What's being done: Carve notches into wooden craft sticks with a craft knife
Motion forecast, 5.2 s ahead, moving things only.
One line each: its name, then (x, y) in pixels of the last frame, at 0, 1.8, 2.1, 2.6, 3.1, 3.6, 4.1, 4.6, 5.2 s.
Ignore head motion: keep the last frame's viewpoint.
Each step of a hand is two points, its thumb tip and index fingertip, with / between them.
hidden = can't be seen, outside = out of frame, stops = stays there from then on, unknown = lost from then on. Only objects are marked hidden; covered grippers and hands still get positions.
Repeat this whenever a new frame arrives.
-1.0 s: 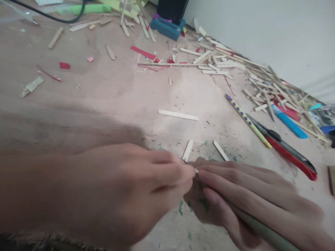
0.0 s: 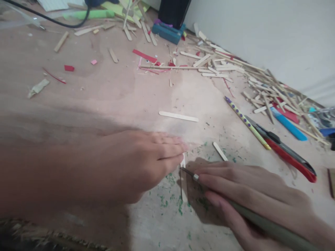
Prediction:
wooden-handled craft knife: (241, 209) (242, 204) (253, 202) (272, 192) (247, 190) (243, 196) (237, 191) stops
notched wooden craft stick: (184, 174) (184, 174) (184, 166) (185, 165) (189, 174) (186, 178) stops
left hand: (161, 165)/(186, 160) (157, 169)/(187, 158) (161, 159)/(167, 170) (173, 194)/(169, 192) (169, 170)/(170, 173) (170, 174)/(165, 182) (164, 172)/(158, 185) (166, 173)/(159, 187) (162, 170)/(157, 187)
right hand: (213, 184)/(197, 185) (217, 181)/(201, 183) (221, 178)/(209, 179) (231, 183)/(227, 175) (237, 185)/(229, 178) (234, 191)/(224, 189) (228, 185)/(220, 181) (230, 189)/(218, 185) (230, 191)/(224, 184)

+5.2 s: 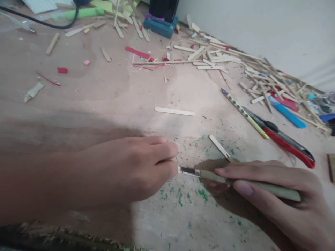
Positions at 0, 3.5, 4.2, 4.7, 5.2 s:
notched wooden craft stick: (183, 172) (193, 199) (193, 199) (186, 177) (189, 175)
right hand: (228, 181)/(221, 174) (232, 175)/(214, 167) (235, 181)/(213, 169) (230, 181)/(219, 175) (234, 178)/(218, 169)

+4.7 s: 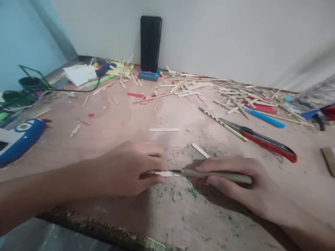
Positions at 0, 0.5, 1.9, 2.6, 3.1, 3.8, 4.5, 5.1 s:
notched wooden craft stick: (171, 174) (167, 168) (175, 170) (183, 177) (177, 175) (176, 176) (173, 174) (173, 174)
left hand: (162, 174)/(161, 175) (141, 220)/(147, 194) (161, 170)/(165, 178) (161, 171)/(169, 180) (159, 171)/(166, 178) (161, 167)/(166, 171) (159, 168)/(163, 173) (162, 166)/(165, 172)
right hand: (204, 174)/(194, 170) (205, 171)/(202, 170) (203, 179)/(192, 174) (207, 177)/(195, 179) (205, 176)/(194, 178) (204, 171)/(196, 170) (202, 175)/(192, 175) (202, 178)/(192, 173)

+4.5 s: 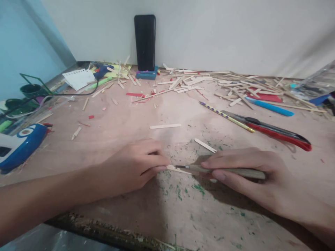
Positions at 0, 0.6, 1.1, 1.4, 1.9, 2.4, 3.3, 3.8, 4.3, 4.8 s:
wooden-handled craft knife: (218, 170) (217, 173) (213, 170) (211, 168) (214, 169) (211, 168) (214, 170) (215, 171) (218, 171) (216, 179)
notched wooden craft stick: (178, 170) (178, 170) (176, 170) (176, 170) (177, 170) (177, 170) (176, 170) (175, 169) (174, 181) (176, 180)
left hand: (163, 165)/(167, 171) (166, 164)/(169, 170) (162, 164)/(167, 173) (163, 163)/(168, 172) (163, 164)/(169, 172) (165, 163)/(169, 171) (166, 165)/(169, 170) (166, 164)/(169, 168) (162, 173)/(165, 178) (163, 170)/(164, 177)
right hand: (209, 170)/(198, 171) (209, 173)/(198, 168) (205, 171)/(194, 169) (203, 166)/(193, 166) (205, 169)/(197, 167) (198, 178)/(188, 164) (204, 171)/(197, 167) (207, 172)/(197, 172) (211, 168)/(202, 168) (209, 181)/(195, 177)

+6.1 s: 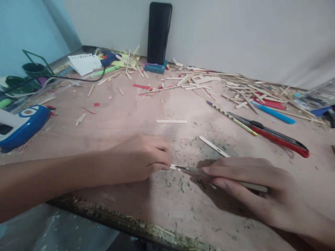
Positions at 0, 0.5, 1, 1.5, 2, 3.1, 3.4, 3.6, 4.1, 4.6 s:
wooden-handled craft knife: (218, 178) (215, 171) (216, 167) (218, 176) (219, 178) (217, 169) (220, 175) (220, 182) (217, 175) (220, 176)
right hand: (214, 178)/(202, 173) (211, 174)/(198, 165) (212, 164)/(198, 163) (215, 174)/(205, 170) (218, 176)/(204, 170) (214, 162)/(204, 171) (214, 174)/(206, 172) (217, 182)/(203, 180) (211, 169)/(210, 183) (214, 166)/(210, 181)

